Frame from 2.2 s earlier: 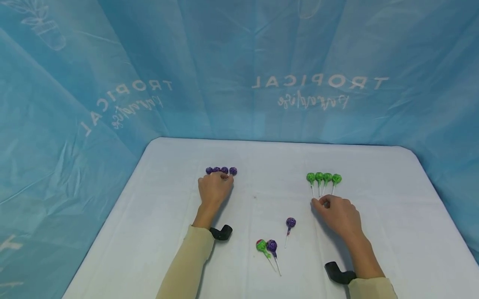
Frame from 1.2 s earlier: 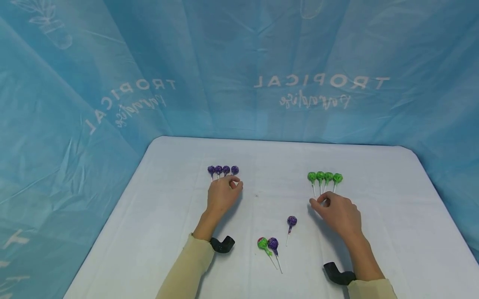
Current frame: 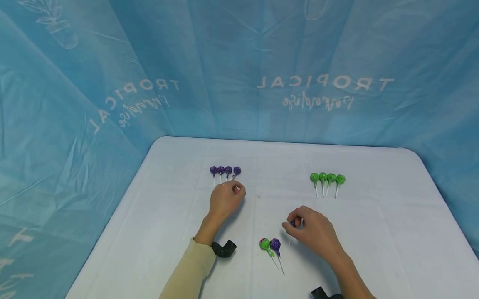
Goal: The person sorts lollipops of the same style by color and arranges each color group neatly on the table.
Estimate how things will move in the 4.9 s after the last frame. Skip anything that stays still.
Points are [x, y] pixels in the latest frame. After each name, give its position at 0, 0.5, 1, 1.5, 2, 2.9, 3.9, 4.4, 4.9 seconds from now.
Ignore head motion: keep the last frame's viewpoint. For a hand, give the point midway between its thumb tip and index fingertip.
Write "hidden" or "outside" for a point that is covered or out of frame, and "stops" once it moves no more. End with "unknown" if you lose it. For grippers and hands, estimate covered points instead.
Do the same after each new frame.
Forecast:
green lollipop: [266, 247] [266, 247] [266, 247] [266, 247] [265, 246] [263, 251] [284, 236] [292, 231] [300, 226]
left hand: [243, 190] [243, 189] [243, 191] [244, 192] [244, 194] [250, 208] [257, 222] [269, 238] [277, 249]
right hand: [289, 225] [278, 234] [272, 247] [270, 254] [272, 255] [270, 257] [291, 245] [299, 241] [306, 234]

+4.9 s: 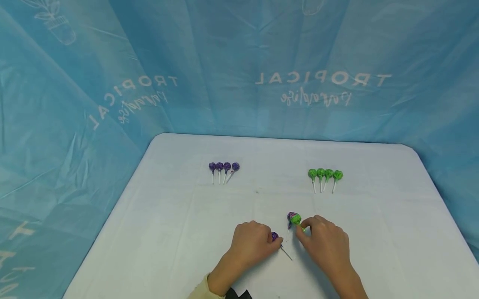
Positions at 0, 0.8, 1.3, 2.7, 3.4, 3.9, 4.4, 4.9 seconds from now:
green lollipop: [297, 221] [309, 215] [321, 208] [327, 209] [326, 209] [327, 210] [332, 208] [341, 200]
purple lollipop: [275, 238] [277, 235] [275, 230] [261, 218] [254, 207] [246, 195] [246, 191] [246, 191]
left hand: [274, 243] [276, 242] [272, 240] [256, 227] [249, 216] [243, 204] stops
right hand: [303, 229] [314, 221] [327, 216] [333, 216] [332, 216] [333, 216] [338, 215] [346, 208]

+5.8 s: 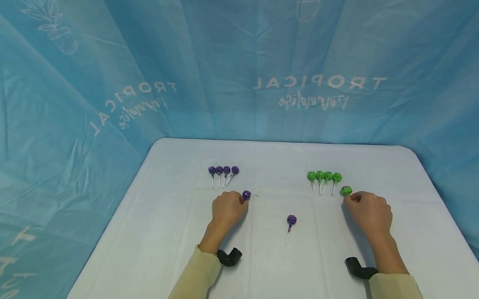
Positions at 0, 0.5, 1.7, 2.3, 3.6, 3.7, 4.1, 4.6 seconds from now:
green lollipop: [347, 193] [348, 189] [346, 180] stops
purple lollipop: [246, 197] [246, 197] [246, 196] [247, 191] [241, 171] stops
left hand: [243, 206] [244, 206] [244, 206] [246, 198] [238, 181] stops
right hand: [352, 202] [354, 198] [351, 190] [357, 187] [342, 191] [341, 192] [337, 199] [336, 194]

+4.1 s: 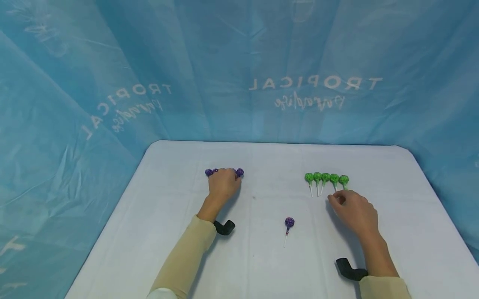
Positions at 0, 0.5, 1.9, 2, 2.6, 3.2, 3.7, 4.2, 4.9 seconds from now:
purple lollipop: [289, 225] [289, 225] [289, 225] [289, 225] [289, 225] [289, 223] [289, 222] [286, 217] [266, 199]
left hand: [237, 182] [236, 182] [249, 187] [253, 190] [282, 223] [287, 233] [284, 230] [281, 226] [265, 205]
right hand: [335, 200] [333, 196] [331, 192] [331, 193] [327, 196] [326, 197] [325, 199] stops

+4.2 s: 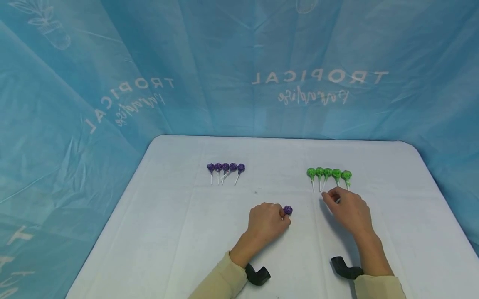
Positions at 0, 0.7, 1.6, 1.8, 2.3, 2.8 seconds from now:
purple lollipop: [287, 212] [268, 194] [261, 186] [260, 186] [254, 181] [251, 173]
left hand: [282, 221] [267, 200] [260, 192] [259, 192] [254, 187] [247, 181]

